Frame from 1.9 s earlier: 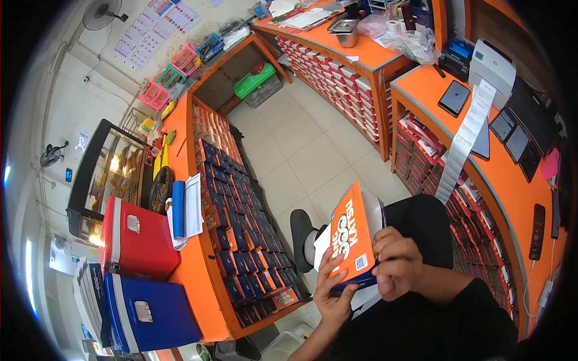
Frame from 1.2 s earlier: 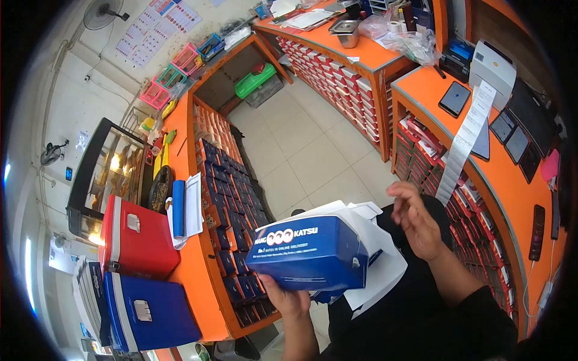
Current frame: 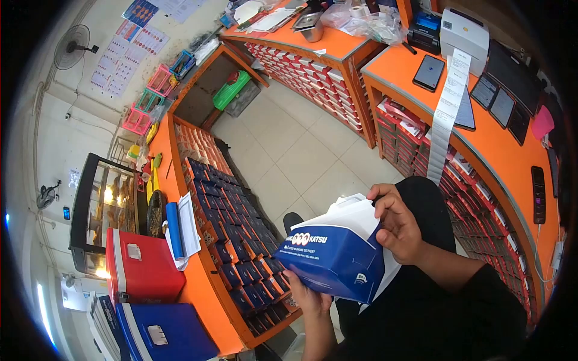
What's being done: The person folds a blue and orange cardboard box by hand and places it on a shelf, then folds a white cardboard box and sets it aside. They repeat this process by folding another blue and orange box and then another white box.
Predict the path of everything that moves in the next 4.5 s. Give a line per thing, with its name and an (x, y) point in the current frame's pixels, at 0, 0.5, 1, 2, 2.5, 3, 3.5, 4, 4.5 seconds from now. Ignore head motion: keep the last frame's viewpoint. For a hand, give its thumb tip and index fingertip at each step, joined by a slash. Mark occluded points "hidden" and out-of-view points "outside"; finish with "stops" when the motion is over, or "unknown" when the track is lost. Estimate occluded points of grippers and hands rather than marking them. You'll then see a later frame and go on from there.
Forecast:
blue and orange cardboard box: (332, 257) (335, 254) (336, 251) (332, 274) (325, 292) (328, 301) (326, 305) (307, 292) (269, 291)
stack of flat white and blue box blanks: (350, 204) (350, 204) (350, 204) (350, 204) (350, 204) (350, 204) (350, 204) (350, 204) (365, 230)
left hand: (282, 271)/(298, 248) (289, 265)/(311, 247) (292, 265)/(308, 244) (320, 290)/(299, 265) (314, 301)/(301, 283) (315, 313)/(305, 297) (311, 311)/(297, 293) (262, 289)/(291, 274) (276, 311)/(274, 297)
right hand: (376, 233)/(377, 213) (394, 201)/(386, 206) (363, 243)/(378, 215) (361, 273)/(345, 243) (340, 287)/(336, 257) (346, 285)/(343, 259) (338, 288)/(340, 260) (347, 314)/(329, 320) (345, 270)/(328, 241)

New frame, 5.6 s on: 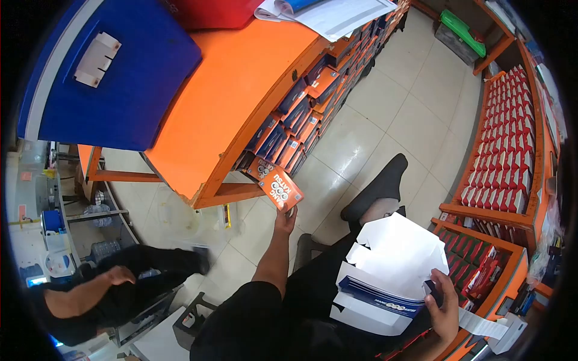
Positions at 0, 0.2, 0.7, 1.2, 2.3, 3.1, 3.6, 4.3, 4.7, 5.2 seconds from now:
blue and orange cardboard box: (281, 189) (277, 181) (263, 174) (285, 194) (275, 180) stops
blue and orange cardboard box with white inside: (368, 316) (368, 316) (368, 316) (368, 316) (368, 316) (368, 316) (368, 316) (416, 305) (473, 334) (466, 320)
stack of flat white and blue box blanks: (393, 266) (392, 267) (392, 266) (391, 265) (391, 264) (403, 267) (402, 277) (420, 262) (402, 257) (413, 246)
left hand: (285, 201)/(283, 197) (284, 189)/(283, 186) (265, 176)/(271, 177) (289, 202)/(293, 204) (280, 186)/(286, 186) (394, 303)/(396, 298) (388, 307)/(380, 302) (396, 318)/(396, 313) (385, 303)/(391, 301) (395, 300)/(408, 284)
right hand: (425, 295)/(436, 271) (420, 295)/(430, 271) (418, 294)/(427, 270) (416, 288)/(425, 265) (414, 294)/(423, 269) (415, 313)/(433, 291) (420, 331)/(435, 316) (418, 329)/(432, 317) outside/(463, 356) (449, 349)/(464, 339)

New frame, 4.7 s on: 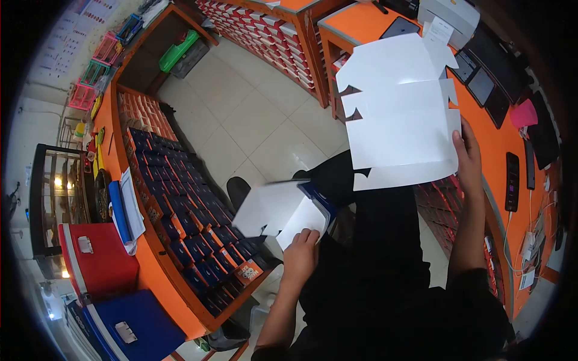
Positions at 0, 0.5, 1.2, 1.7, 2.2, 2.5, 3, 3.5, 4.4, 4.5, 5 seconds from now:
blue and orange cardboard box with white inside: (399, 113) (340, 153) (313, 237) (317, 232) (325, 226) (338, 229) (353, 189) (366, 225) (354, 224) (354, 224) (358, 222)
stack of flat white and blue box blanks: (284, 212) (264, 210) stops
left hand: (317, 241)/(316, 234) (305, 237)/(294, 221) (304, 230)/(311, 221) (324, 233)/(334, 223) (344, 225)/(351, 195) (360, 228)/(360, 195) (371, 272)/(388, 233) (363, 287)/(377, 275) (369, 246)/(370, 248) (370, 247)/(372, 248) (378, 242)/(382, 238)
right hand: (454, 128)/(453, 112) (398, 167)/(399, 134) (334, 249)/(328, 190) (341, 232)/(332, 177) (356, 219)/(347, 174) (367, 213)/(351, 179) (392, 158)/(378, 155) (388, 205)/(384, 210) (407, 254)/(406, 243) (396, 263)/(392, 250) (394, 237)/(393, 225)

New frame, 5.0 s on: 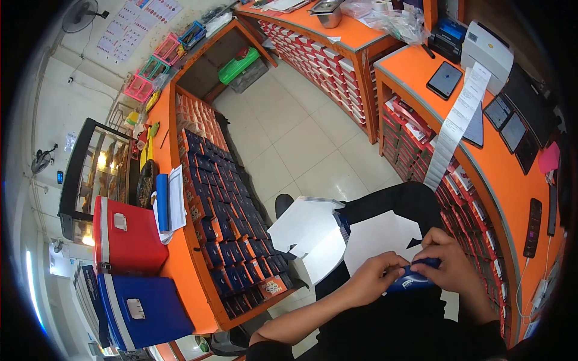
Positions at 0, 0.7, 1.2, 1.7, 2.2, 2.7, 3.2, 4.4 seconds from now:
blue and orange cardboard box with white inside: (388, 251) (389, 241) (415, 221) (397, 202) (404, 222) (402, 219) (404, 227) (400, 232)
left hand: (402, 269)/(406, 267) (403, 262)/(407, 253) (387, 243)/(382, 219) (382, 242)/(372, 235) (370, 261)/(364, 217) (385, 237)/(382, 221) (375, 248)/(367, 230) (394, 264)/(398, 234)
right hand: (417, 266)/(417, 255) (416, 267)/(411, 248) (426, 246)/(427, 231) (407, 255)/(404, 248) (420, 250)/(417, 238) (412, 253)/(403, 245) (414, 238)/(415, 229) (406, 240)/(411, 222)

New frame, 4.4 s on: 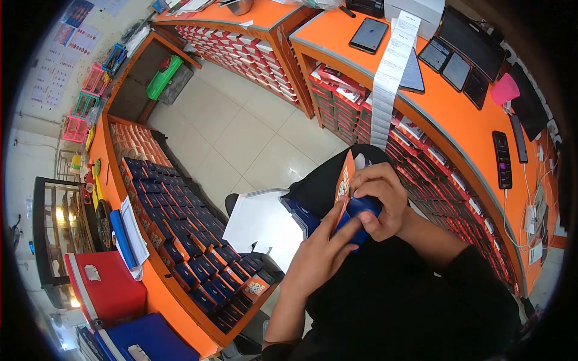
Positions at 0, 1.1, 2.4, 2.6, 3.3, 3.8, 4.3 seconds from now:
blue and orange cardboard box with white inside: (350, 203) (306, 205) (317, 220) (320, 234) (295, 254) (271, 302) (263, 297)
left hand: (356, 238)/(349, 206) (247, 236)/(249, 211) (295, 246)/(264, 216) (304, 251)/(285, 227) (284, 285)/(249, 255) (244, 310)/(260, 291) (277, 301)/(275, 296)
right hand: (360, 211)/(359, 189) (400, 133)/(381, 128) (363, 223)/(345, 168) (354, 228)/(351, 189) (341, 253)/(330, 199) (308, 296)/(282, 299) (308, 240)/(290, 223)

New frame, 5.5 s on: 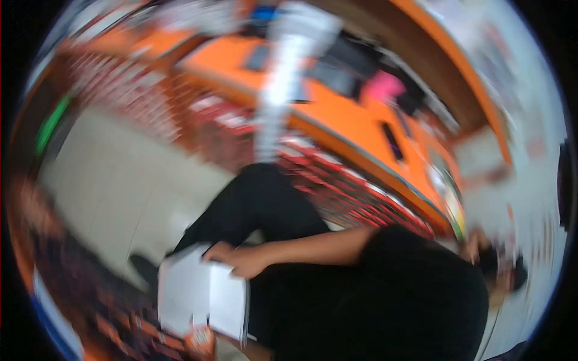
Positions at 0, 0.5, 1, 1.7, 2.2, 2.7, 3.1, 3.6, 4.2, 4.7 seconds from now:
blue and orange cardboard box with white inside: (200, 341) hidden hidden hidden hidden hidden (196, 358) stops
stack of flat white and blue box blanks: (204, 293) hidden hidden (213, 274) (216, 257) (203, 293) (179, 300) (186, 295) outside hidden
single white and blue box blank: hidden hidden hidden hidden hidden (219, 283) (186, 270) (204, 239) (218, 180) (221, 222)

